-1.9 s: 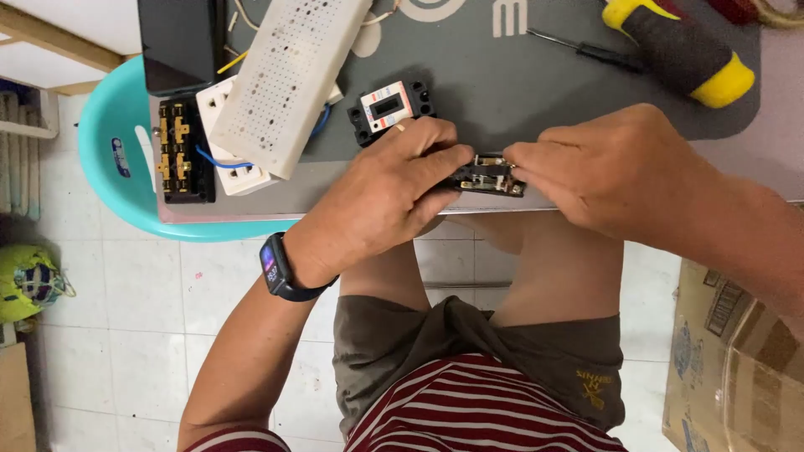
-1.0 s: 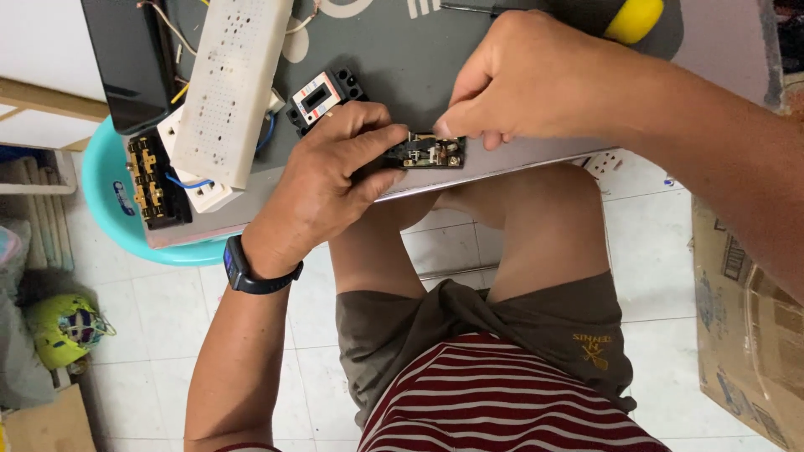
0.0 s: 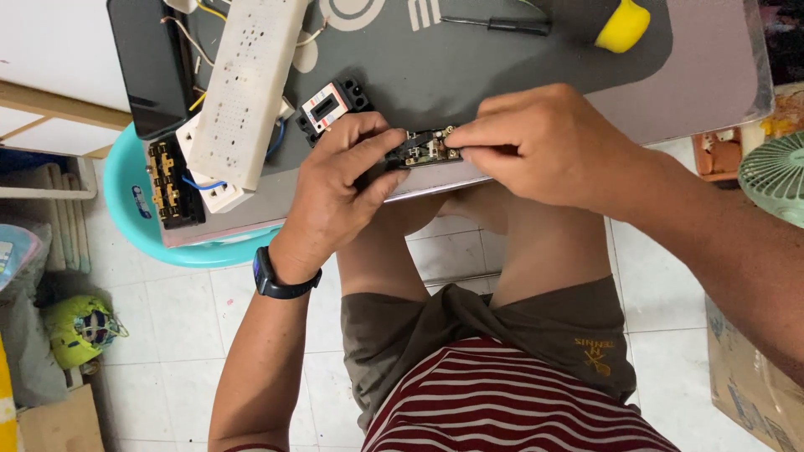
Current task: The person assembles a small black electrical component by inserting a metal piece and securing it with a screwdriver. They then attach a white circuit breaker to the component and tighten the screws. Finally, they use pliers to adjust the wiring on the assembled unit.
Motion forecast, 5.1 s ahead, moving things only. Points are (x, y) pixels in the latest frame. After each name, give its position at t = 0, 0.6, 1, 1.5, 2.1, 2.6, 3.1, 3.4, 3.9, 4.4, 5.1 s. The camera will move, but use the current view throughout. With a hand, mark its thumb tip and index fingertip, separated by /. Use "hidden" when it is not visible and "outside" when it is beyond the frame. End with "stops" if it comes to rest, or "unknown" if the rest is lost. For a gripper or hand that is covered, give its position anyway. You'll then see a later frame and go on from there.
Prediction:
black circuit breaker base with metal contacts: (425, 148) (425, 149) (422, 144) (422, 147) (432, 139) (444, 146) (429, 150) (434, 148) (438, 148) (424, 150) (425, 152)
black circuit breaker cover with white label: (329, 110) (329, 110) (329, 110) (329, 110) (333, 109) (419, 130) (425, 132) (431, 132) (431, 132) (418, 132) (419, 138)
left hand: (400, 170)/(402, 134) (402, 168)/(400, 130) (403, 167)/(397, 130) (402, 173)/(382, 121) (337, 138)/(306, 87) (409, 156)/(400, 98) (413, 158)/(415, 106) (418, 162)/(421, 110) (410, 164)/(426, 101) (408, 165)/(411, 104) (404, 172)/(412, 124)
right hand: (470, 142)/(448, 140) (485, 130)/(451, 132) (465, 145)/(460, 155) (466, 141)/(456, 149) (461, 164)/(451, 97) (457, 159)/(492, 134) (473, 149)/(471, 127) (478, 149)/(476, 132) (474, 152)/(496, 138) (475, 151)/(491, 136) (478, 151)/(453, 121)

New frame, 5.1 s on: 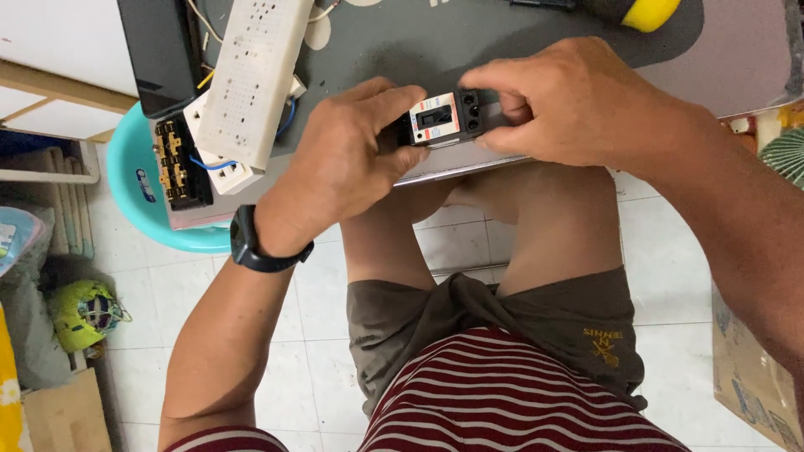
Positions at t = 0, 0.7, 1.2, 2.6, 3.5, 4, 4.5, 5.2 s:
black circuit breaker base with metal contacts: (442, 133) (440, 136) (473, 80) (439, 109) (465, 121) (449, 109) (444, 95) (450, 104)
black circuit breaker cover with white label: (436, 118) (436, 120) (457, 100) (436, 135) (462, 145) (446, 134) (441, 131) (450, 88)
left hand: (420, 153)/(431, 102) (423, 153)/(416, 123) (461, 120)/(451, 53) (432, 165)/(424, 102) (469, 166)/(463, 103) (463, 160)/(462, 97) (443, 110)/(459, 86) (457, 124)/(438, 56)
right hand: (497, 133)/(472, 101) (487, 146)/(484, 135) (446, 133)/(460, 115) (479, 147)/(446, 102) (493, 141)/(526, 114) (482, 129)/(528, 104) (479, 95)/(531, 119) (504, 100)/(489, 41)

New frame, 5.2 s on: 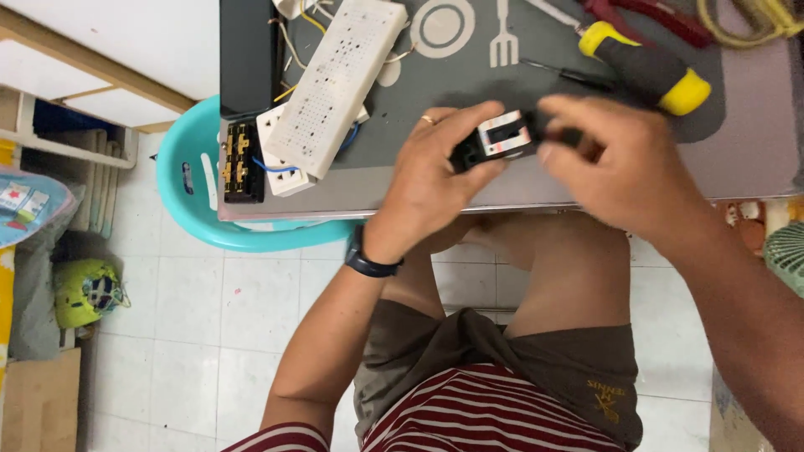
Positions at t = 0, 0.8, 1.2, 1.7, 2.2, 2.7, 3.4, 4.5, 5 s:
black circuit breaker base with metal contacts: (498, 148) (494, 146) (447, 147) (464, 145) (460, 137) (463, 143) (453, 147) (465, 152) (463, 153)
black circuit breaker cover with white label: (501, 134) (493, 133) (451, 126) (456, 133) (444, 123) (451, 131) (445, 135) (448, 128) (447, 128)
small black screwdriver: (569, 74) (569, 74) (548, 70) (550, 154) (537, 152) (534, 162) (503, 158) hidden (575, 140)
left hand: (500, 166)/(496, 108) (495, 159)/(501, 119) (481, 155)/(439, 74) (451, 162)/(468, 128) (455, 157)/(472, 108) (460, 163)/(480, 115) (453, 164)/(470, 132) (449, 157)/(466, 117) (447, 152)/(468, 106)
right hand: (547, 151)/(541, 102) (519, 158)/(524, 114) (581, 97)/(582, 105) (555, 161)/(546, 146) (543, 155)/(525, 142) (539, 156)/(518, 154) (528, 173)/(513, 175) (525, 143)/(538, 116) (477, 172)/(500, 154)

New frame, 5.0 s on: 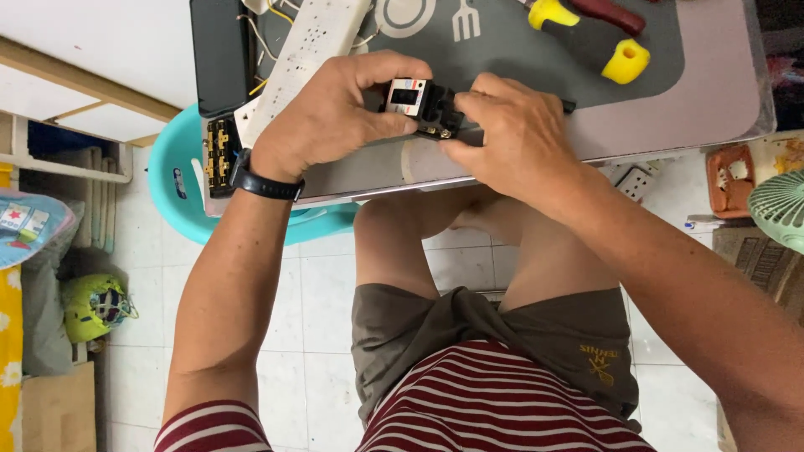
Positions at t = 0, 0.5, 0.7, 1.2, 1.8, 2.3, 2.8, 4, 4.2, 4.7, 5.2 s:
black circuit breaker base with metal contacts: (433, 126) (440, 114) (453, 105) stops
black circuit breaker cover with white label: (412, 99) (376, 68) (379, 128) (374, 113) (368, 95) stops
small black screwdriver: (540, 102) (540, 102) (540, 102) (527, 91) (536, 115) (540, 90) (536, 89) (536, 89) (536, 89) hidden hidden
small metal screw terminal piece: hidden hidden hidden hidden hidden hidden (409, 160) (436, 173) (412, 137) (428, 115) (432, 121)
left hand: (414, 123)/(429, 75) (353, 93)/(390, 50) (348, 114)/(393, 116) (464, 136)/(432, 25) outside outside (405, 165)/(412, 150) (429, 179)/(429, 165) (403, 144)/(409, 136) (423, 122)/(430, 107) (422, 130)/(434, 107)
right hand: (450, 144)/(470, 124) (449, 145)/(486, 127) (443, 136)/(496, 150) (524, 109)/(534, 126) (572, 126)/(582, 133) (569, 83)/(568, 84) (475, 193)/(462, 175) (455, 168)/(447, 160) (474, 141)/(466, 128) (487, 107)/(456, 49) (490, 105)/(461, 51)

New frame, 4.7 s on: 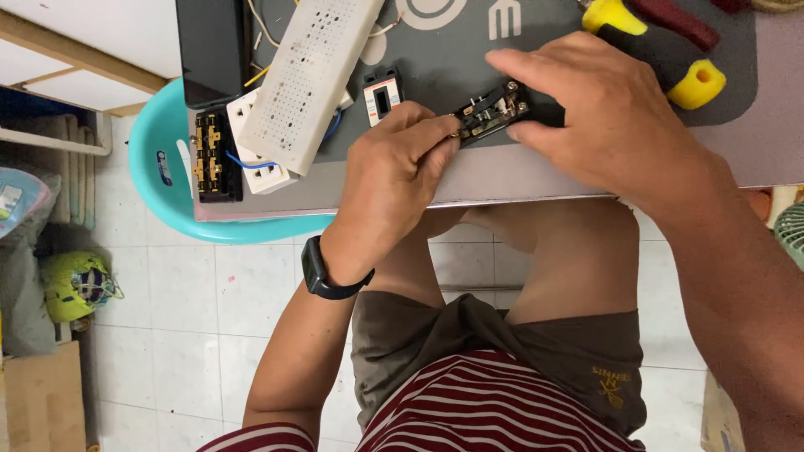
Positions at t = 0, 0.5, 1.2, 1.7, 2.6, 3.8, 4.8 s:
black circuit breaker base with metal contacts: (487, 113) (487, 113) (487, 112) (490, 114) (503, 115) (483, 123) (469, 131)
black circuit breaker cover with white label: (383, 99) (383, 99) (383, 99) (382, 94) (501, 93) (481, 104) (467, 114)
left hand: (449, 141)/(458, 123) (446, 148)/(461, 122) (457, 141)/(464, 131) (407, 130)/(378, 87) (475, 130)/(473, 67) (459, 143)/(466, 86) (459, 141)/(453, 97)
right hand: (523, 125)/(494, 56) (525, 121)/(499, 58) (523, 119)/(504, 58) (523, 125)/(510, 66) (538, 131)/outside (528, 122)/(486, 3) (508, 134)/(472, 53)

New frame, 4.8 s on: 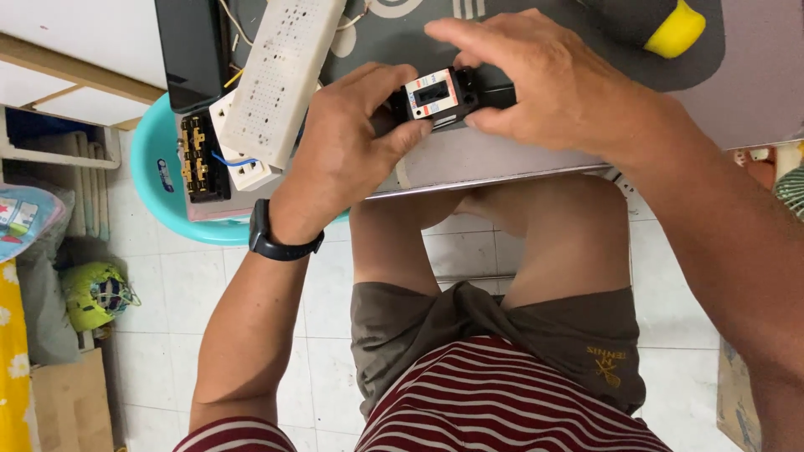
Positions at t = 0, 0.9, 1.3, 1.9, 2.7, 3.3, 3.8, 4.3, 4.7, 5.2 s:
black circuit breaker base with metal contacts: (440, 113) (438, 114) (425, 107) (458, 133) (447, 119) (432, 111) (441, 124) (427, 150) (398, 113) (342, 47)
black circuit breaker cover with white label: (433, 95) (432, 98) (418, 97) (458, 167) (445, 145) (430, 138) (434, 105) (414, 126) (381, 95) (323, 44)
left hand: (426, 123)/(417, 79) (409, 132)/(392, 122) (417, 126)/(392, 112) (436, 201)/(450, 103) (441, 167)/(430, 97) (428, 160)/(416, 96) (418, 99)/(439, 71) (418, 179)/(407, 122) (402, 145)/(356, 87) (314, 54)/(357, 42)
right hand: (478, 114)/(433, 34) (464, 111)/(456, 88) (471, 70)/(494, 18) (450, 195)/(468, 125) (465, 138)/(458, 108) (471, 158)/(439, 95) (474, 89)/(474, 137) (444, 104)/(443, 152) (436, 50)/(436, 102) unknown

